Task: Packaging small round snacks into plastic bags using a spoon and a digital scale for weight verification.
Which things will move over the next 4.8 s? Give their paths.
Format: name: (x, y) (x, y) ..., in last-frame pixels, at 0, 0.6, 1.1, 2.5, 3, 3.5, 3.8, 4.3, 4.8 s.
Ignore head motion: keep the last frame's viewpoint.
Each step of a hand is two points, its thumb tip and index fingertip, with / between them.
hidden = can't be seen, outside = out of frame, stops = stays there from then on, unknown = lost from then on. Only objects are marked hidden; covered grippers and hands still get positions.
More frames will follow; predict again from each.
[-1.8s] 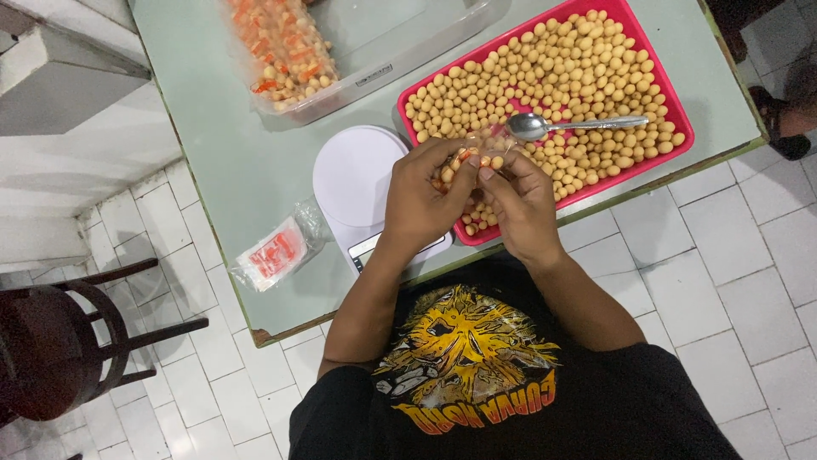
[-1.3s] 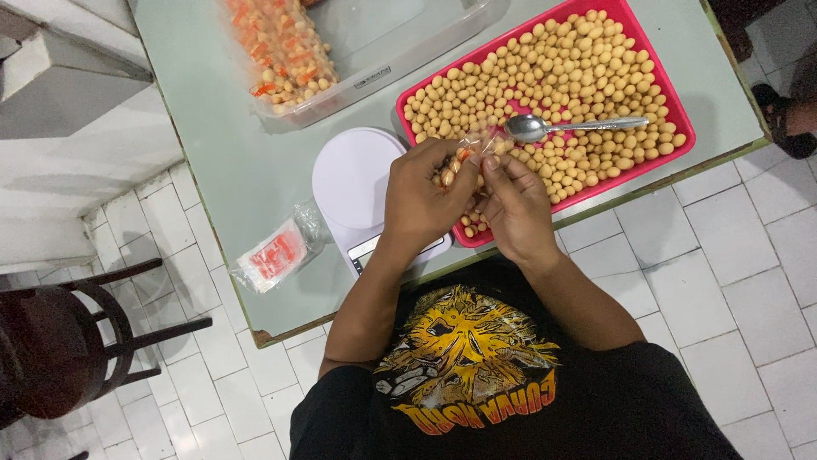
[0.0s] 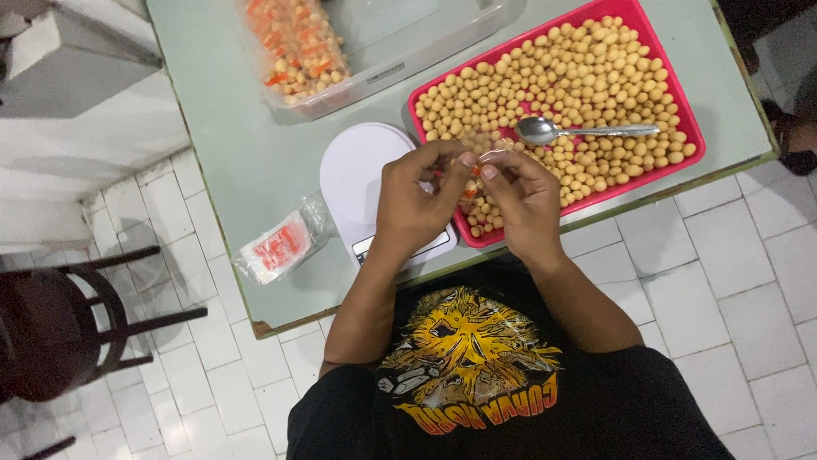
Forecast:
small filled snack bag with orange print: (472, 176) (346, 206) (353, 184) (280, 200) (280, 200) (298, 196) (278, 198) (376, 206) (427, 189)
left hand: (467, 160)/(473, 157) (323, 198)/(317, 200) (336, 172)/(330, 177) (207, 200)/(110, 209) (249, 199)/(243, 195) (266, 187)/(265, 183) (334, 190)/(294, 154) (425, 193)/(420, 165) (455, 181)/(455, 156)
right hand: (484, 166)/(482, 160) (342, 179)/(346, 176) (350, 160)/(351, 158) (427, 94)/(459, 24) (349, 130)/(352, 113) (345, 143)/(349, 144) (359, 157)/(364, 150) (447, 164)/(445, 159) (461, 176)/(461, 171)

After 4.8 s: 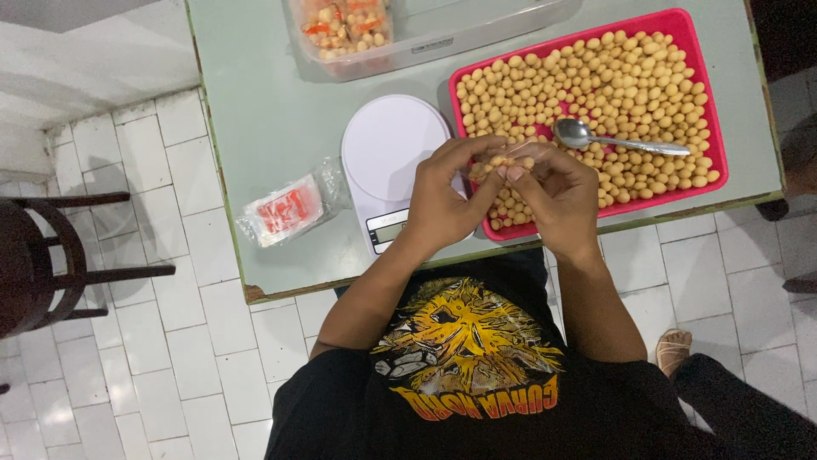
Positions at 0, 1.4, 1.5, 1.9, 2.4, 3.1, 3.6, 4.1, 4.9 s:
small filled snack bag with orange print: (502, 167) (474, 183) (442, 180) (359, 165) (344, 169) (344, 169) (344, 169) (368, 156) (467, 179)
left hand: (500, 169)/(506, 142) (470, 169)/(466, 162) (434, 163)/(430, 160) (359, 138)/(358, 140) (340, 132)/(332, 120) (306, 160)/(293, 154) (309, 159)/(296, 153) (311, 165)/(304, 156) (470, 182)/(476, 158)
right hand: (505, 165)/(505, 160) (488, 155)/(486, 148) (465, 143)/(463, 140) (383, 123)/(389, 129) (407, 106)/(410, 97) (471, 111)/(468, 112) (431, 112)/(430, 103) (383, 118)/(380, 113) (505, 161)/(500, 157)

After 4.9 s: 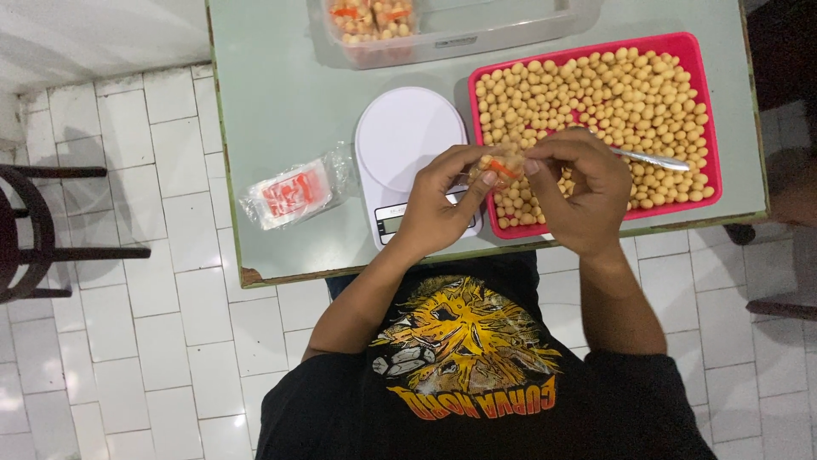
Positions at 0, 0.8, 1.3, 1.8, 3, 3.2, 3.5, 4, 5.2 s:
small filled snack bag with orange print: (502, 167) (542, 181) (505, 171) (420, 146) (387, 143) (387, 143) (387, 143) (387, 143) (411, 139)
left hand: (494, 175)/(501, 152) (544, 175)/(550, 176) (487, 159)/(503, 154) (409, 135)/(418, 122) (377, 118)/(349, 81) (349, 105)/(313, 76) (346, 107)/(311, 79) (344, 108)/(311, 80) (396, 121)/(401, 116)
right hand: (533, 156)/(528, 151) (557, 168)/(549, 165) (509, 165)/(515, 153) (430, 130)/(428, 126) (409, 110)/(404, 79) (420, 79)/(417, 48) (428, 74)/(429, 48) (413, 96)/(415, 72) (423, 139)/(407, 93)

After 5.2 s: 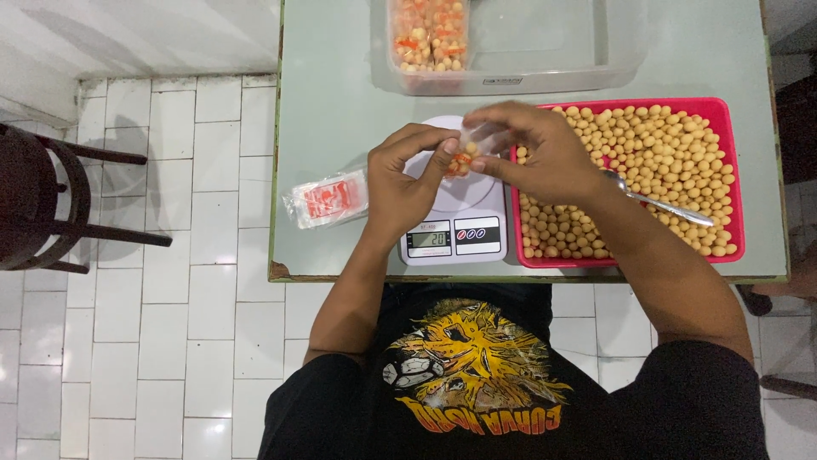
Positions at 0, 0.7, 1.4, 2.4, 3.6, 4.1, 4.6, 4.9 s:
small filled snack bag with orange print: (462, 157) outside outside outside outside outside outside hidden
empty clear plastic bag with orange print: hidden hidden hidden hidden hidden (337, 193) (478, 155) (549, 216)
pack of empty plastic bags: (328, 199) (328, 199) (328, 199) (336, 195) (335, 199) (300, 187) (306, 206) (338, 197)
left hand: (454, 139)/(459, 135) (381, 140)/(378, 127) (363, 136)/(361, 126) (328, 202)/(313, 174) (350, 224)/(310, 180) (349, 202)/(343, 184) (372, 206)/(329, 169) (456, 227)/(452, 212)
right hand: (474, 159)/(466, 116) outside outside (452, 40)/(444, 33) (348, 191)/(351, 190) (345, 179)/(344, 177) (505, 134)/(526, 153) (582, 214)/(592, 221)

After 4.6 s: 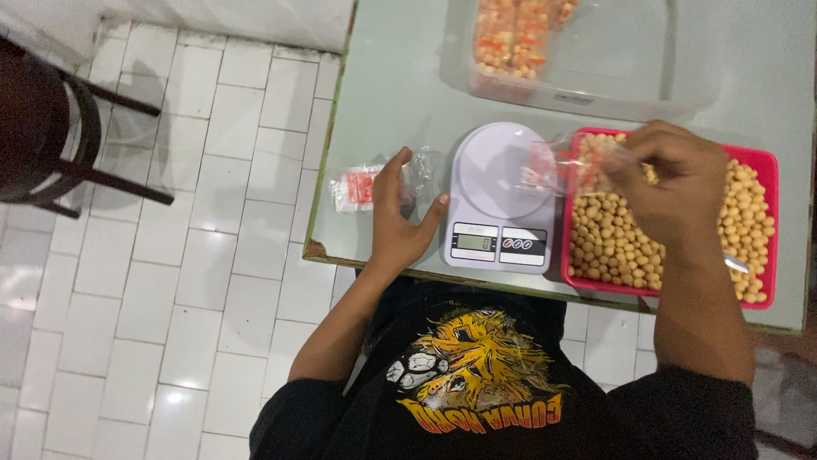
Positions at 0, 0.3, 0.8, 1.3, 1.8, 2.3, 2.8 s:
empty clear plastic bag with orange print: (566, 166) (615, 237) (658, 239) (673, 219) (666, 220) (644, 228) (626, 259)
pack of empty plastic bags: (361, 187) (395, 184) stops
left hand: (444, 198)/(407, 153) (536, 233)/(538, 217) (666, 249)/(665, 246) (655, 229)/(651, 226) (655, 236)/(652, 233) (641, 245)/(646, 243) (602, 242)/(627, 230)
right hand: (601, 150)/(617, 173) (652, 241)/(659, 250) (676, 256)/(665, 269) (706, 255)/(711, 255) (668, 248)/(672, 244) (677, 253)/(652, 235) (669, 263)/(643, 254)

